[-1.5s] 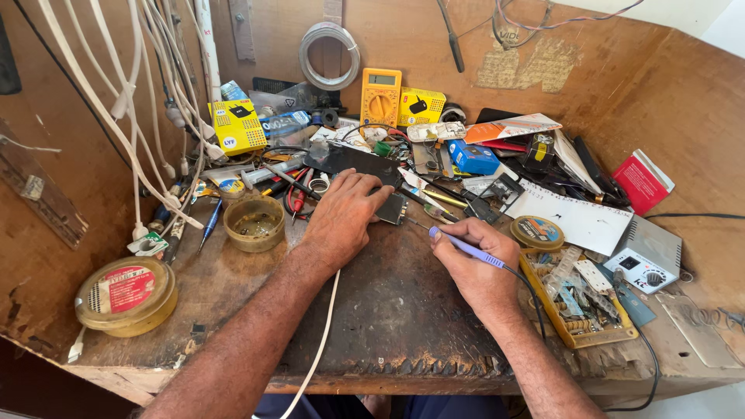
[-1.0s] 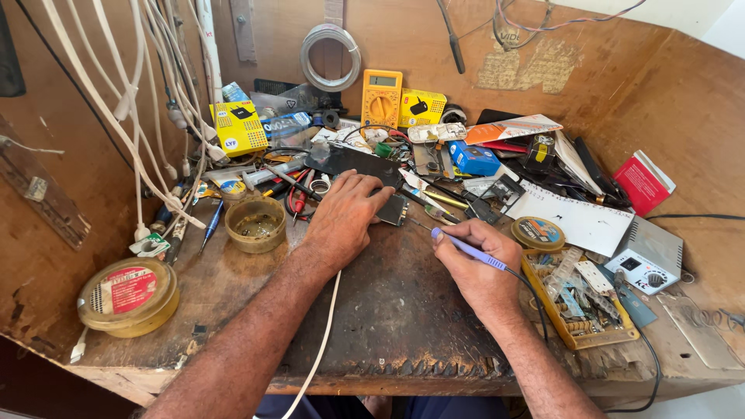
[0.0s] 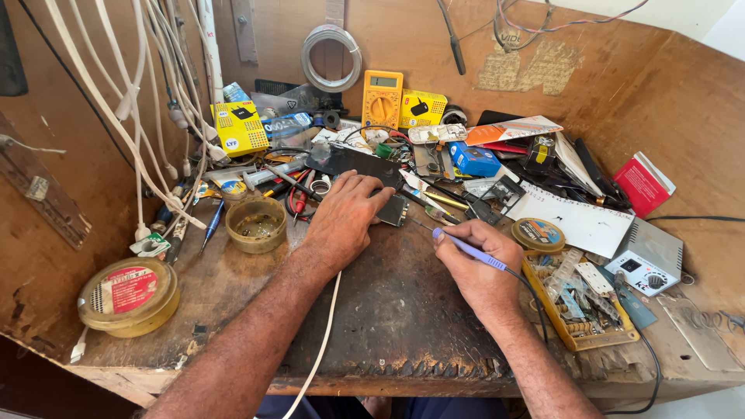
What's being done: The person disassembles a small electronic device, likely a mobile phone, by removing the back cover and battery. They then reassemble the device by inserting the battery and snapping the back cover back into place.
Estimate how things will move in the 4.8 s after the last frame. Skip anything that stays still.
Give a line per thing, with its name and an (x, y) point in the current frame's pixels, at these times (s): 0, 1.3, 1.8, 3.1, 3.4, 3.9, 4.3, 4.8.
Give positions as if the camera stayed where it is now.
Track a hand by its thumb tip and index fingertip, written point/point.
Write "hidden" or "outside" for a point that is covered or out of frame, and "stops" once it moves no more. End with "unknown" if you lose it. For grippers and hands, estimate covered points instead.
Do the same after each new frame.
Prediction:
purple soldering iron: (469, 249) (472, 244) (498, 240) outside outside (722, 306) stops
left hand: (371, 220)/(390, 188) (369, 220)/(389, 188) (384, 232)/(391, 202) (639, 288)/(663, 231) (615, 282)/(640, 231) (470, 197)/(475, 159) (402, 220)/(406, 189) (397, 232)/(393, 200)
right hand: (438, 238)/(441, 236) (445, 231)/(447, 225) (470, 220)/(476, 215) (740, 315)/outside (732, 299)/(733, 300) (667, 280)/(655, 296) (475, 221)/(480, 213) (457, 228)/(462, 225)

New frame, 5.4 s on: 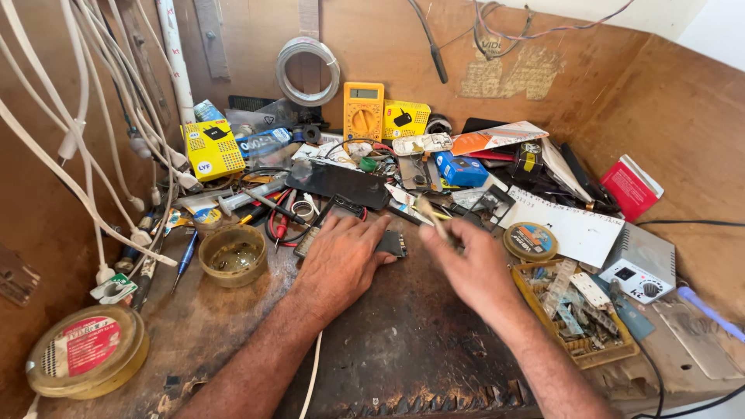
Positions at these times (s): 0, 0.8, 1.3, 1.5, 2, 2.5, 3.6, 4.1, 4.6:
phone circuit board with screen and white keypad pad: (389, 243) (389, 243) (389, 243) (389, 243) (389, 243) (374, 233) (375, 238) (392, 217) (411, 252)
green and white toothbrush: (439, 226) (648, 277) (645, 277) (653, 275) (625, 265) (408, 238) (444, 238) (484, 262) (542, 296)
left hand: (393, 258)/(386, 216) (494, 268)/(495, 240) (470, 267)/(473, 239) (460, 261)/(461, 236) (395, 255)/(388, 220) (382, 256)/(377, 204) (381, 258)/(374, 201) (401, 238)/(376, 167) (419, 224)/(408, 221)
right hand: (432, 233)/(434, 240) (634, 283)/(651, 305) (633, 289)/(650, 300) (632, 283)/(653, 298) (593, 261)/(599, 270) (413, 255)/(397, 231) (443, 256)/(449, 246) (451, 254)/(457, 241) (426, 241)/(408, 228)

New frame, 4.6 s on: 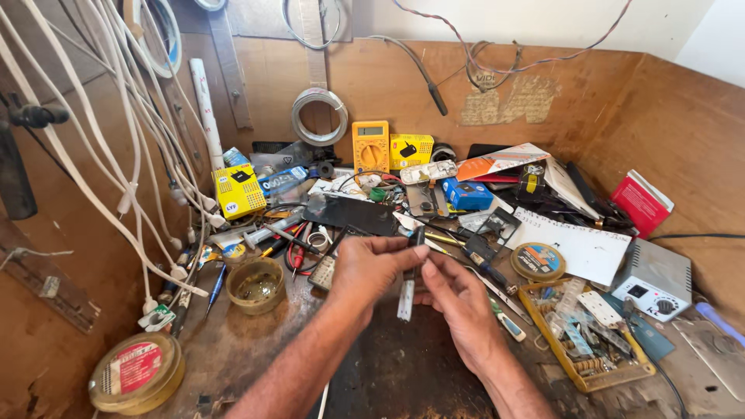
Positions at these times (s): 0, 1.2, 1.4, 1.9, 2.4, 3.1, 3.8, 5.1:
phone circuit board with screen and white keypad pad: (410, 277) (413, 266) (389, 277) stops
black phone front cover with keypad: (333, 262) (333, 262) (339, 257) (356, 243) (362, 265) (364, 276) (364, 279) (362, 292)
metal tweezers: (503, 297) (503, 297) (503, 297) (503, 297) (503, 297) (477, 279) (429, 248) (372, 260)
left hand: (421, 250)/(414, 247) (396, 245)/(386, 244) (360, 256)/(341, 237) (364, 258)/(334, 226) (380, 262)/(348, 226) (362, 256)/(362, 230) (365, 243)/(365, 235) (366, 253)/(367, 249)
right hand: (427, 266)/(413, 254) (431, 265)/(424, 262) (391, 291)/(408, 253) (378, 302)/(392, 268) (387, 296)/(402, 269) (486, 289)/(489, 286) (449, 246)/(457, 230) (378, 263)/(382, 254)

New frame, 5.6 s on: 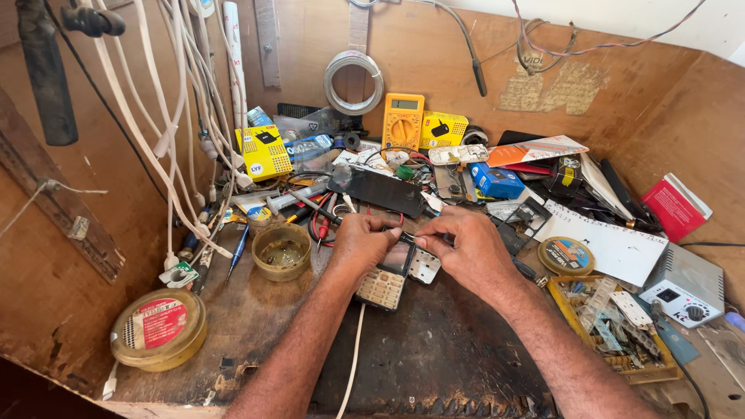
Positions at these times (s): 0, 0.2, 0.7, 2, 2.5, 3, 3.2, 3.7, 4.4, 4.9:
left hand: (400, 231)/(402, 227) (401, 232)/(402, 227) (401, 233)/(402, 230) (400, 235)/(399, 231) (398, 233)/(400, 231) (402, 242)/(406, 227) stops

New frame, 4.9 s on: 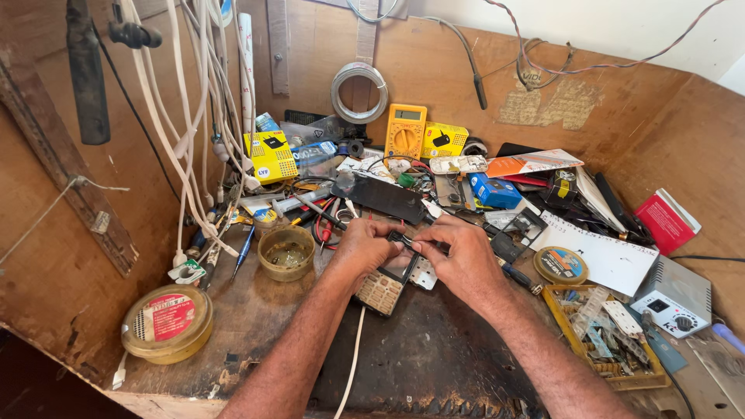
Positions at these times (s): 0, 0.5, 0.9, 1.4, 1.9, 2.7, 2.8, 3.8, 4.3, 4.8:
phone circuit board with screen and white keypad pad: (424, 272) (424, 272) (424, 272) (424, 272) (424, 272) (424, 272) (424, 272) (424, 272) (424, 272) (441, 266)
black phone front cover with keypad: (385, 277) (386, 276) (385, 277) (386, 275) (384, 276) (385, 276) (385, 276) (383, 276) (381, 272) (385, 247)
metal tweezers: (413, 242) (413, 243) (412, 244) (412, 245) (413, 245) (413, 246) (413, 246) (414, 247) (468, 240) (552, 298)
left hand: (400, 247)/(406, 230) (401, 247)/(407, 233) (402, 248)/(407, 235) (402, 249)/(406, 234) (402, 246)/(408, 234) (403, 246)/(407, 235) (403, 246)/(408, 234) (401, 245)/(407, 234) (398, 242)/(405, 228) (391, 214)/(397, 211)
right hand: (416, 247)/(417, 240) (416, 248)/(417, 240) (416, 248)/(419, 241) (415, 249)/(417, 240) (415, 249)/(418, 242) (418, 249)/(420, 243) (419, 248)/(420, 243) (418, 248)/(419, 243) (481, 234)/(484, 233) (430, 248)/(464, 252)

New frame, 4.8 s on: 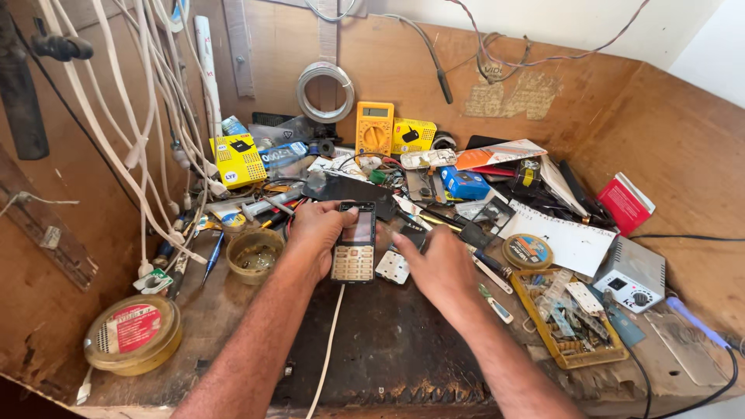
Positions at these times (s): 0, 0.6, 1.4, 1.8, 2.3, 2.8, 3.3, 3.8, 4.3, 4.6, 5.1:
phone circuit board with screen and white keypad pad: (399, 256) (397, 254) (443, 262) (447, 261) (438, 263) (437, 267) (446, 264) (446, 268) (436, 257) (445, 258) (446, 258)
black phone front cover with keypad: (354, 243) (352, 249) (392, 264) (395, 275) (395, 275) (395, 275) (395, 275) (395, 275) (395, 275) (395, 275) (402, 262)
left hand: (357, 210)/(364, 207) (349, 226)/(338, 194) (387, 233)/(390, 199) (420, 220)/(417, 229) (412, 229)/(412, 234) (416, 230)/(416, 235) (422, 228)/(419, 227) (436, 235)/(430, 227) (419, 243)/(424, 226) (388, 218)/(379, 217) (408, 259)/(368, 230)
right hand: (397, 241)/(431, 243) (394, 241)/(440, 227) (437, 246)/(438, 238) (438, 247)/(442, 236) (450, 246)/(428, 246) (447, 252)/(422, 248) (457, 251)/(433, 249) (433, 265)/(434, 242) (418, 271)/(431, 246) (427, 262)/(442, 245) (429, 260)/(444, 246)

